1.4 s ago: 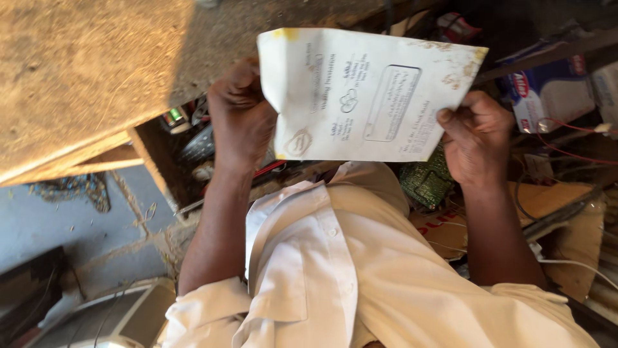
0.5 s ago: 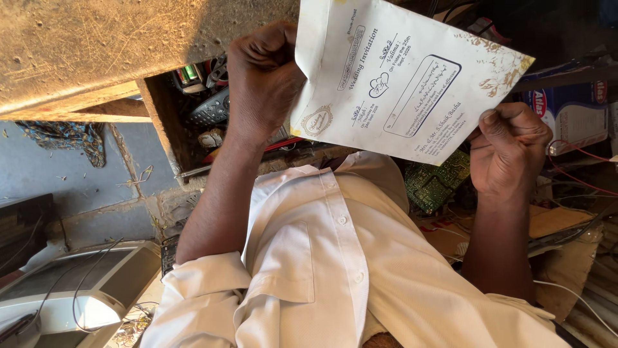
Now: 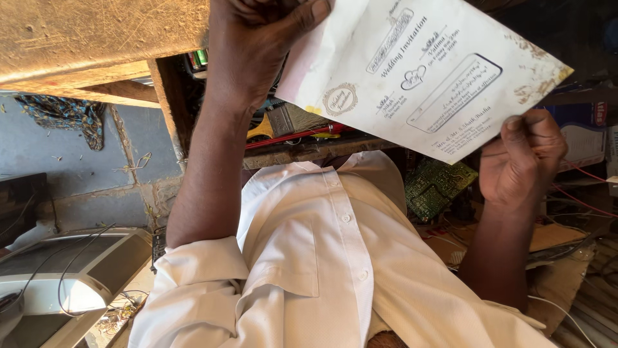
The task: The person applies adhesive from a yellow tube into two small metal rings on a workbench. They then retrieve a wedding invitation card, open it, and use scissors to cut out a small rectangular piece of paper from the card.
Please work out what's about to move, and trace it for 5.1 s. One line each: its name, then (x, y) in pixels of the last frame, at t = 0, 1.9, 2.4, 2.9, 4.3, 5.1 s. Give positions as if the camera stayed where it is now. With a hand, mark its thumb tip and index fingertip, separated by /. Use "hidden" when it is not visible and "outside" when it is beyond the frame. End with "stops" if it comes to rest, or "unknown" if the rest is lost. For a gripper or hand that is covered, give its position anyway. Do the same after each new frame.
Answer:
floral wedding invitation card: (295, 70) outside (334, 13) (353, 69) (283, 51) (93, 71)
wooden tool drawer: (280, 121) (280, 121) (280, 121) (280, 121) (280, 121) (282, 80)
left hand: (316, 11)/(314, 9) (196, 14)/outside (240, 14)/(240, 13) (256, 73)/(257, 57) (211, 59)/(194, 35) (40, 87)/(18, 73)

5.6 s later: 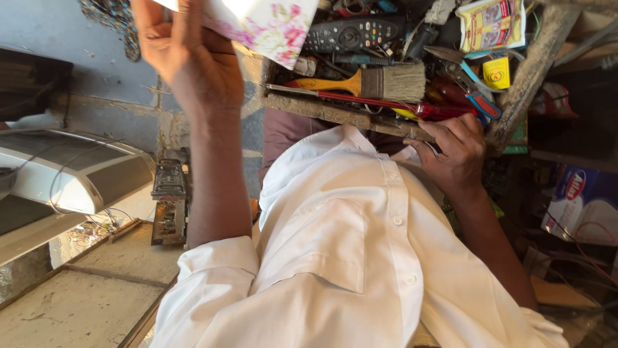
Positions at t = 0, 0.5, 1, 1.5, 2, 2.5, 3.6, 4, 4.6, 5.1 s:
floral wedding invitation card: (246, 17) (219, 39) outside outside outside outside outside stops
red-handled scissors: hidden hidden hidden (447, 9) outside (467, 14) outside (480, 3) (448, 19) (482, 60)
wooden tool drawer: (401, 70) (383, 93) (381, 72) stops
small circuit board with tangled wires: hidden hidden hidden hidden (466, 30) (436, 69) (447, 52) (447, 49) (438, 29) (451, 43)
left hand: outside (160, 28)/(149, 3) (185, 14)/outside outside outside outside (446, 12)/outside outside (451, 22)/outside outside
right hand: (411, 141)/(422, 124) (403, 163)/(412, 149) (440, 25)/(432, 6) (461, 16)/(463, 3) (522, 5)/outside (472, 21)/(480, 11) (434, 38)/outside (436, 47)/(488, 12) (418, 56)/(461, 3) (472, 79)/(474, 46)

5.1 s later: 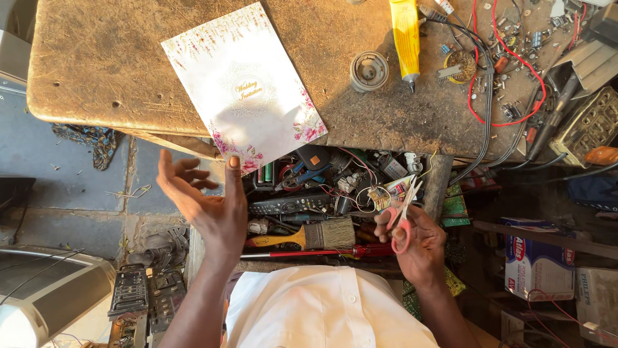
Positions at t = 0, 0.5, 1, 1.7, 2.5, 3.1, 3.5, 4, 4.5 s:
floral wedding invitation card: (245, 87) (245, 89) (249, 108) (277, 122) (308, 143) (342, 144) (320, 154) (338, 154) (299, 148)
red-handled scissors: (403, 217) (403, 223) (418, 218) (384, 228) (378, 227) (412, 225) (379, 248) (384, 233) (406, 198)
left hand: (236, 159)/(170, 150) (242, 160)/(226, 145) (243, 167)/(217, 149) (264, 180)/(250, 166) (275, 195)/(271, 184) (311, 204)/(304, 184) (362, 234)/(302, 162) (342, 235)/(321, 176) (183, 192)/(228, 163)
right hand: (399, 232)/(396, 204) (403, 238)/(397, 210) (414, 229)/(425, 204) (380, 245)/(377, 217) (371, 241)/(370, 212) (385, 226)/(413, 212) (355, 249)/(381, 240) (364, 241)/(385, 218) (384, 210)/(399, 187)

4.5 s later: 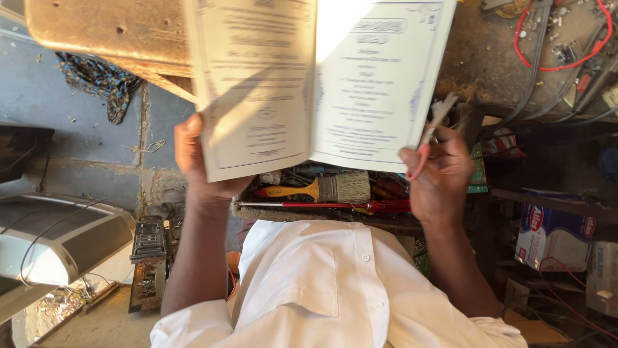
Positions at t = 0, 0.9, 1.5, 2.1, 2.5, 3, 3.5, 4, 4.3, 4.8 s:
floral wedding invitation card: (317, 77) (260, 69) (259, 66) (265, 85) (284, 90) (322, 90) (322, 87) (322, 88) (326, 91) (329, 92)
red-handled scissors: (428, 140) (380, 128) (382, 124) (410, 129) (395, 132) (392, 132) (399, 139) (409, 146) (404, 148) (410, 143)
left hand: (194, 122)/(241, 98) (166, 118)/(140, 131) (255, 134)/(257, 120) (278, 128)/(282, 119) (289, 131)/(296, 123) (312, 135)/(304, 117) (305, 138)/(291, 112) (302, 149)/(293, 104) (307, 153)/(295, 106) (317, 157)/(298, 110)
right hand: (403, 153)/(421, 129) (362, 142)/(372, 122) (366, 135)/(377, 117) (392, 140)/(403, 124) (374, 143)/(392, 124) (372, 144)/(388, 127) (388, 148)/(394, 134) (398, 158)/(404, 140) (389, 161)/(398, 141) (386, 157)/(409, 134)

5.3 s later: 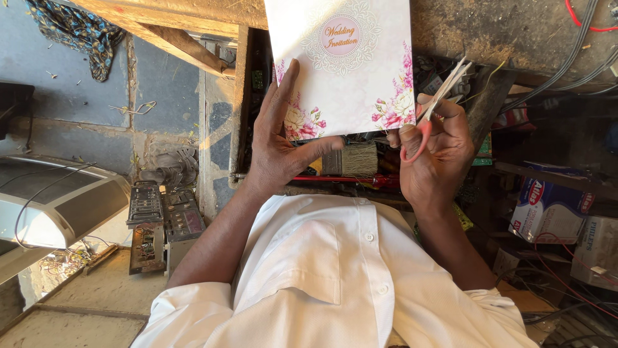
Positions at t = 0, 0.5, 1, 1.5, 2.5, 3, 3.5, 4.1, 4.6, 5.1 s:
floral wedding invitation card: (341, 56) (341, 53) (341, 53) (341, 52) (336, 55) (340, 54) (351, 38) (362, 34) (367, 41) (375, 47)
red-handled scissors: (429, 113) (441, 106) (435, 106) (424, 101) (373, 158) (370, 134) (375, 117) (383, 111) (385, 99) (387, 97)
left hand: (341, 150)/(294, 65) (338, 148)/(294, 64) (338, 152)/(291, 70) (330, 135)/(295, 69) (309, 108)/(282, 64) (315, 107)/(282, 67) (320, 91)/(286, 46) (329, 94)/(298, 43) (334, 106)/(308, 56) (339, 117)/(312, 64)
right hand: (404, 126)/(423, 102) (424, 121)/(432, 96) (406, 117)/(427, 94) (396, 113)/(420, 93) (366, 169)/(365, 151) (361, 141)/(362, 132) (363, 130)/(364, 121) (370, 117)/(369, 105) (373, 110)/(377, 98) (379, 109)/(383, 93)

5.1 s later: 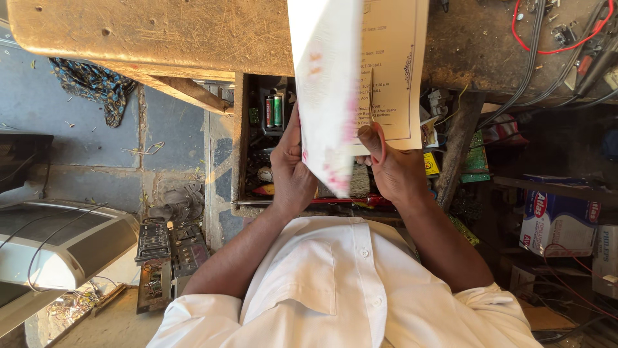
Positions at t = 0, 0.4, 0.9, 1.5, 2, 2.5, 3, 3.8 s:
floral wedding invitation card: (355, 79) (355, 69) (365, 52) (370, 61) (374, 54) (373, 47) (375, 52) (380, 49)
red-handled scissors: (373, 121) (377, 164) (407, 152) (399, 144) (393, 137) (391, 129) (390, 123) (391, 111)
left hand: (328, 141)/(302, 97) (313, 118)/(291, 84) (284, 46)/(293, 50) (298, 26)/(308, 10) (303, 16)/(309, 9) (300, 9)/(306, 4) (306, 13)/outside (309, 10)/outside
right hand: (366, 132)/(369, 117) (362, 150)/(352, 142) (409, 170)/(396, 145) (403, 156)/(388, 130) (389, 148)/(385, 133) (384, 143)/(386, 132) (382, 136)/(382, 122) (379, 125)/(379, 111)

